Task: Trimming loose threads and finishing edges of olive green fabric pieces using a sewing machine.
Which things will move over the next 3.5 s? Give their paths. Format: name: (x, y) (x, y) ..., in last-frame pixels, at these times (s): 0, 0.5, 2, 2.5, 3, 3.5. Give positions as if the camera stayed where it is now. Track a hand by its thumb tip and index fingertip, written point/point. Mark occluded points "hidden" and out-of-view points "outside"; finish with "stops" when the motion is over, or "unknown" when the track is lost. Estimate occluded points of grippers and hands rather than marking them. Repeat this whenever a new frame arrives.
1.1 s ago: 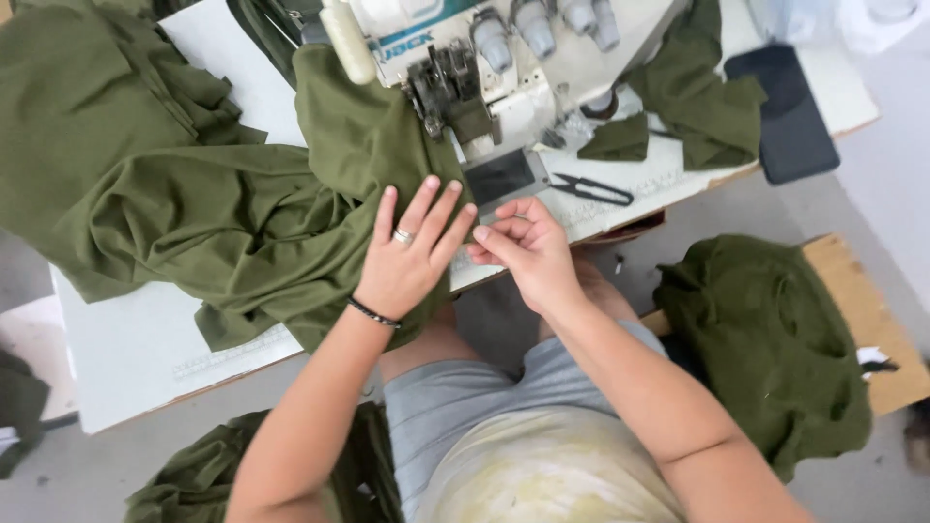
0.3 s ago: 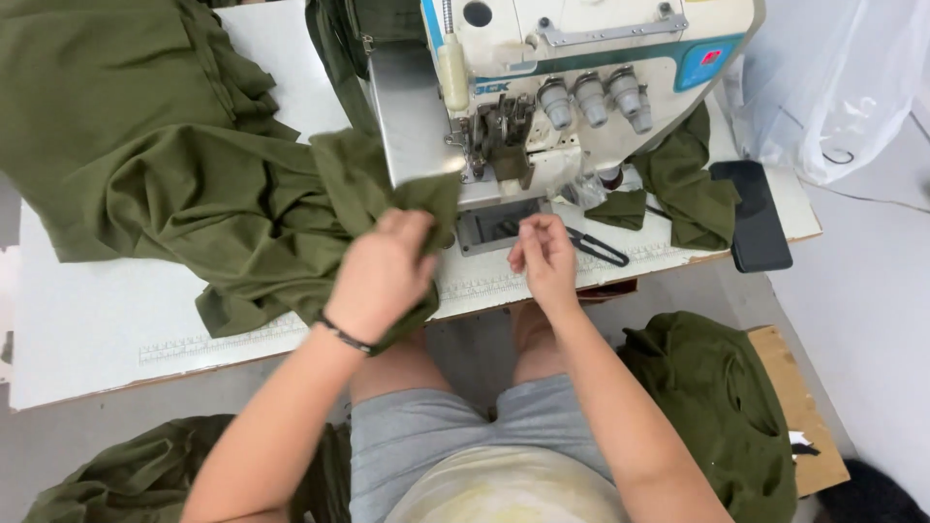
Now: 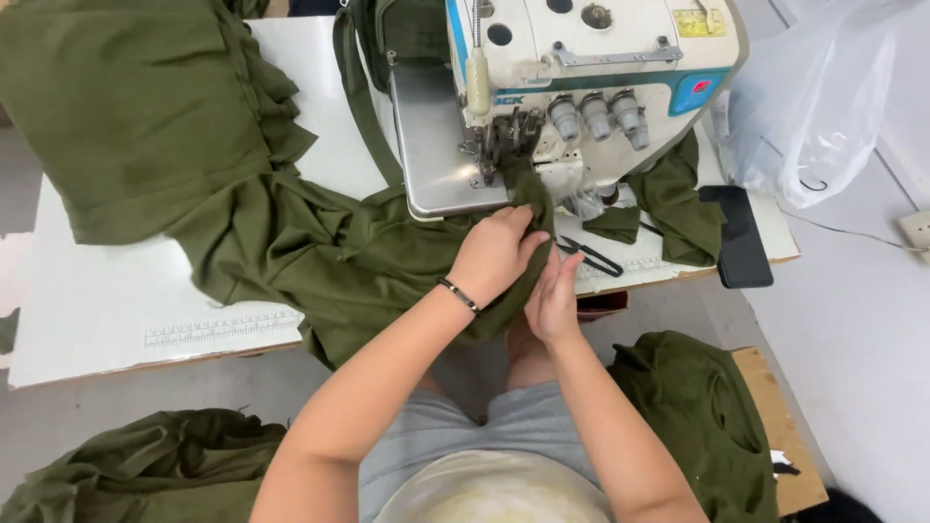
olive green T-shirt: (356, 261) (471, 315) hidden (472, 507) (391, 257) (413, 246)
left hand: (542, 235)/(532, 219) outside unknown
right hand: (580, 254)/(530, 217) (537, 293)/(573, 279) unknown

